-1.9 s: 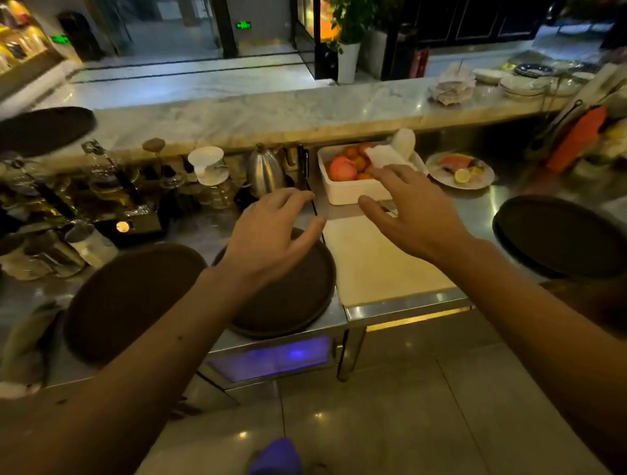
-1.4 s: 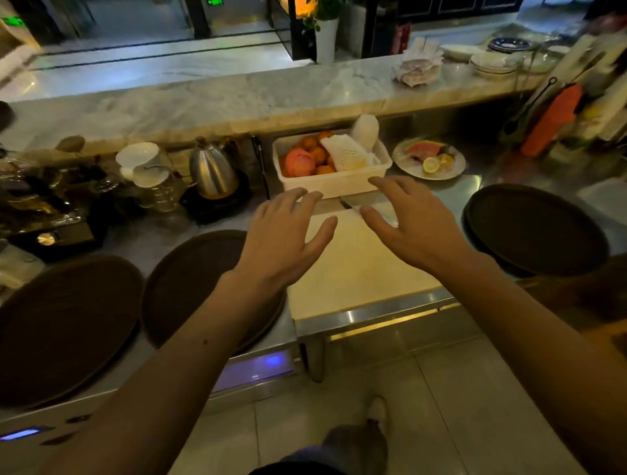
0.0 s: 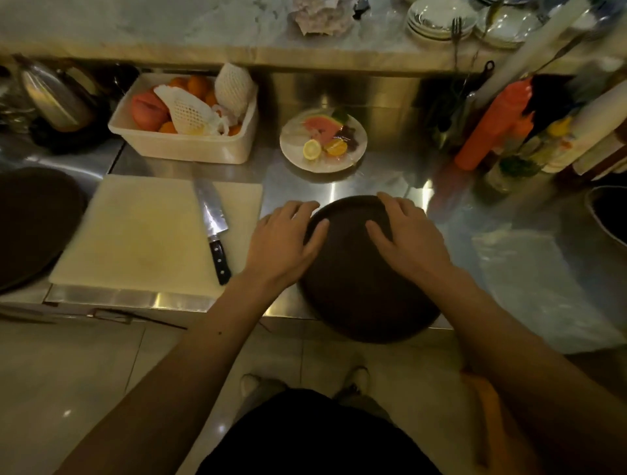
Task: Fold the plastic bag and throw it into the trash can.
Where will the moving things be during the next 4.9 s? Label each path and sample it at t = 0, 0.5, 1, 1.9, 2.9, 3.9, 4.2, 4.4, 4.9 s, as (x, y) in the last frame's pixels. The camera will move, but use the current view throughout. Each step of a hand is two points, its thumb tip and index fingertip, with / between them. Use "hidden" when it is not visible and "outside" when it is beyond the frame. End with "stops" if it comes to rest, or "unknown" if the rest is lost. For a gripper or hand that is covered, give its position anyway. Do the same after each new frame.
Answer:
clear plastic bag: (539, 289) (539, 289) (539, 289) (526, 283) (521, 291) (508, 288) (504, 285) (484, 266) (379, 252)
left hand: (325, 223)/(317, 208) (356, 228)/(346, 216) (372, 253)/(363, 239) (373, 267)/(365, 255) (378, 309)/(356, 269) (384, 291)/(365, 259) (384, 291)/(366, 260) (384, 291)/(365, 260) (373, 278)/(358, 256)
right hand: (370, 220)/(383, 192) (423, 230)/(431, 209) (461, 266)/(466, 242) (470, 278)/(469, 274) (467, 289)/(472, 280) (463, 271)/(461, 271) (466, 259)/(461, 259) (448, 246)/(444, 247) (396, 225)/(391, 230)

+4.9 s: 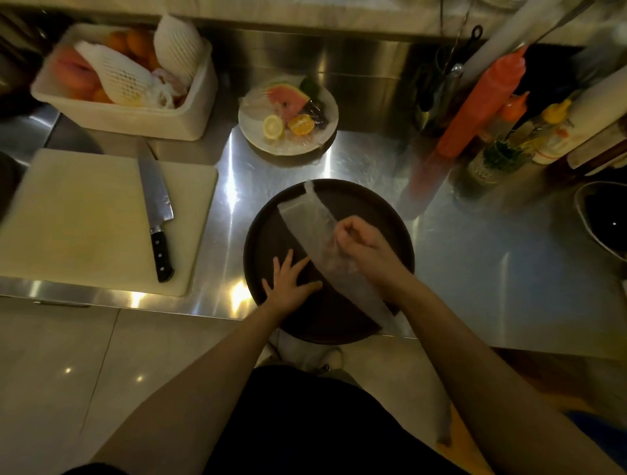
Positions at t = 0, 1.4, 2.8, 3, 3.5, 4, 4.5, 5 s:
clear plastic bag: (328, 255) (179, 298) outside outside outside hidden outside outside
left hand: (323, 281)/(313, 254) (160, 279)/(157, 264) outside outside outside outside outside outside
right hand: (338, 231)/(332, 237) (239, 275)/(232, 240) (191, 382)/(170, 359) outside outside outside outside outside

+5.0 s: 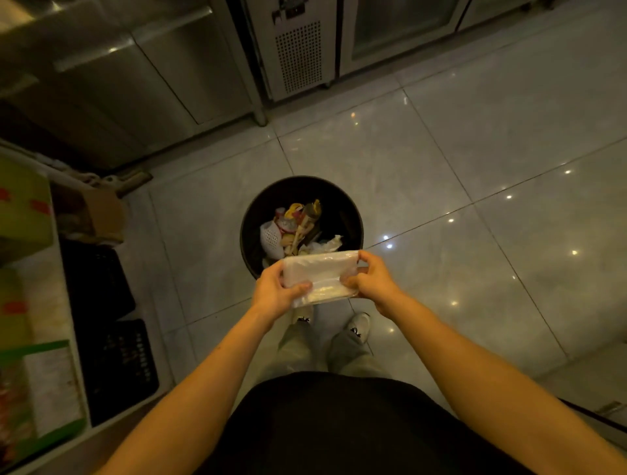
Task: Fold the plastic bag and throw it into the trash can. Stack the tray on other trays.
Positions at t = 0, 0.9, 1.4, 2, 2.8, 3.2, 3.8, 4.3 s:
clear plastic bag: (320, 276) (308, 256) (314, 252) (303, 243) hidden hidden hidden hidden
left hand: (312, 283)/(301, 266) (292, 267)/(291, 259) (304, 265)/(303, 246) (382, 270)/(389, 249) outside outside outside outside
right hand: (342, 283)/(343, 260) (329, 267)/(339, 257) (338, 266)/(348, 258) (435, 283)/(456, 272) outside outside outside outside

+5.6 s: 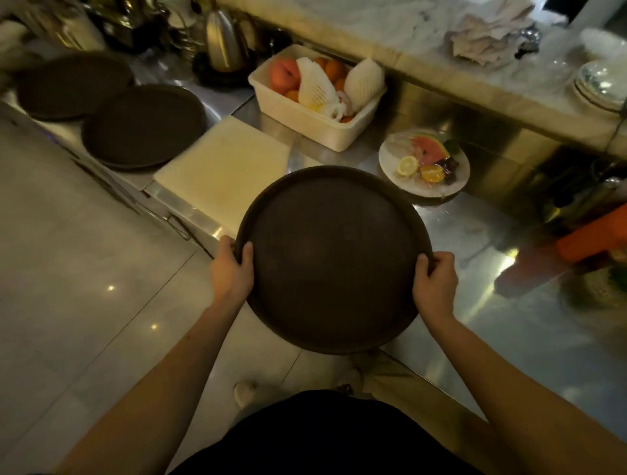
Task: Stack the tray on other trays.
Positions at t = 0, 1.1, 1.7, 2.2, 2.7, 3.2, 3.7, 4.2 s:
round brown tray: (333, 259) (76, 194) (114, 138) (112, 117) (126, 119) (130, 115) (137, 121) (133, 114)
left hand: (250, 241)/(244, 244) outside (52, 138)/(52, 137) (68, 108)/(72, 109) (82, 112)/(84, 111) (85, 114)/(82, 107) (90, 119)/(88, 126) (79, 105)/(80, 114)
right hand: (423, 253)/(425, 259) (171, 167)/(175, 169) (187, 136)/(192, 140) (174, 132)/(182, 137) (184, 132)/(194, 136) (188, 130)/(197, 134) (191, 124)/(203, 130) (199, 123)/(205, 130)

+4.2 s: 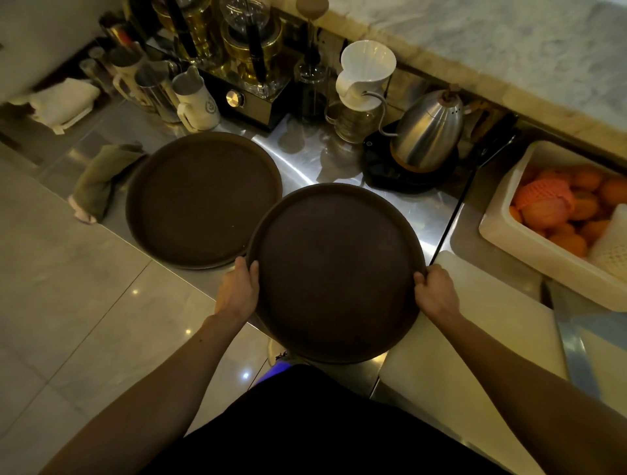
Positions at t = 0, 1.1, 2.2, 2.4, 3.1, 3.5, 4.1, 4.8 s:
round brown tray: (336, 272) (151, 274) (198, 200) (201, 201) (206, 202) (195, 212) (178, 178) (123, 81)
left hand: (256, 263)/(253, 271) (42, 274)/(53, 281) (128, 179)/(125, 182) (134, 181)/(131, 182) (140, 182)/(140, 189) (126, 186)/(127, 195) (102, 138)/(108, 150) (1, 19)/(14, 45)
right hand: (418, 273)/(422, 279) (246, 250)/(252, 254) (271, 208)/(276, 215) (273, 211)/(278, 219) (272, 213)/(279, 227) (264, 225)/(267, 239) (264, 198)/(260, 217) (245, 76)/(244, 97)

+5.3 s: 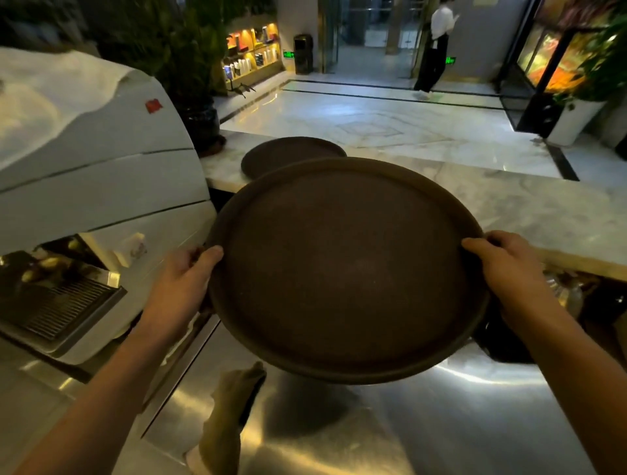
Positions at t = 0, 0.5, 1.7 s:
round brown tray: (347, 268) (288, 167) (291, 151)
left hand: (218, 240)/(227, 257) (202, 149)/(204, 166) (239, 139)/(233, 145)
right hand: (462, 231)/(456, 243) (377, 147)/(376, 154) (343, 149)/(345, 156)

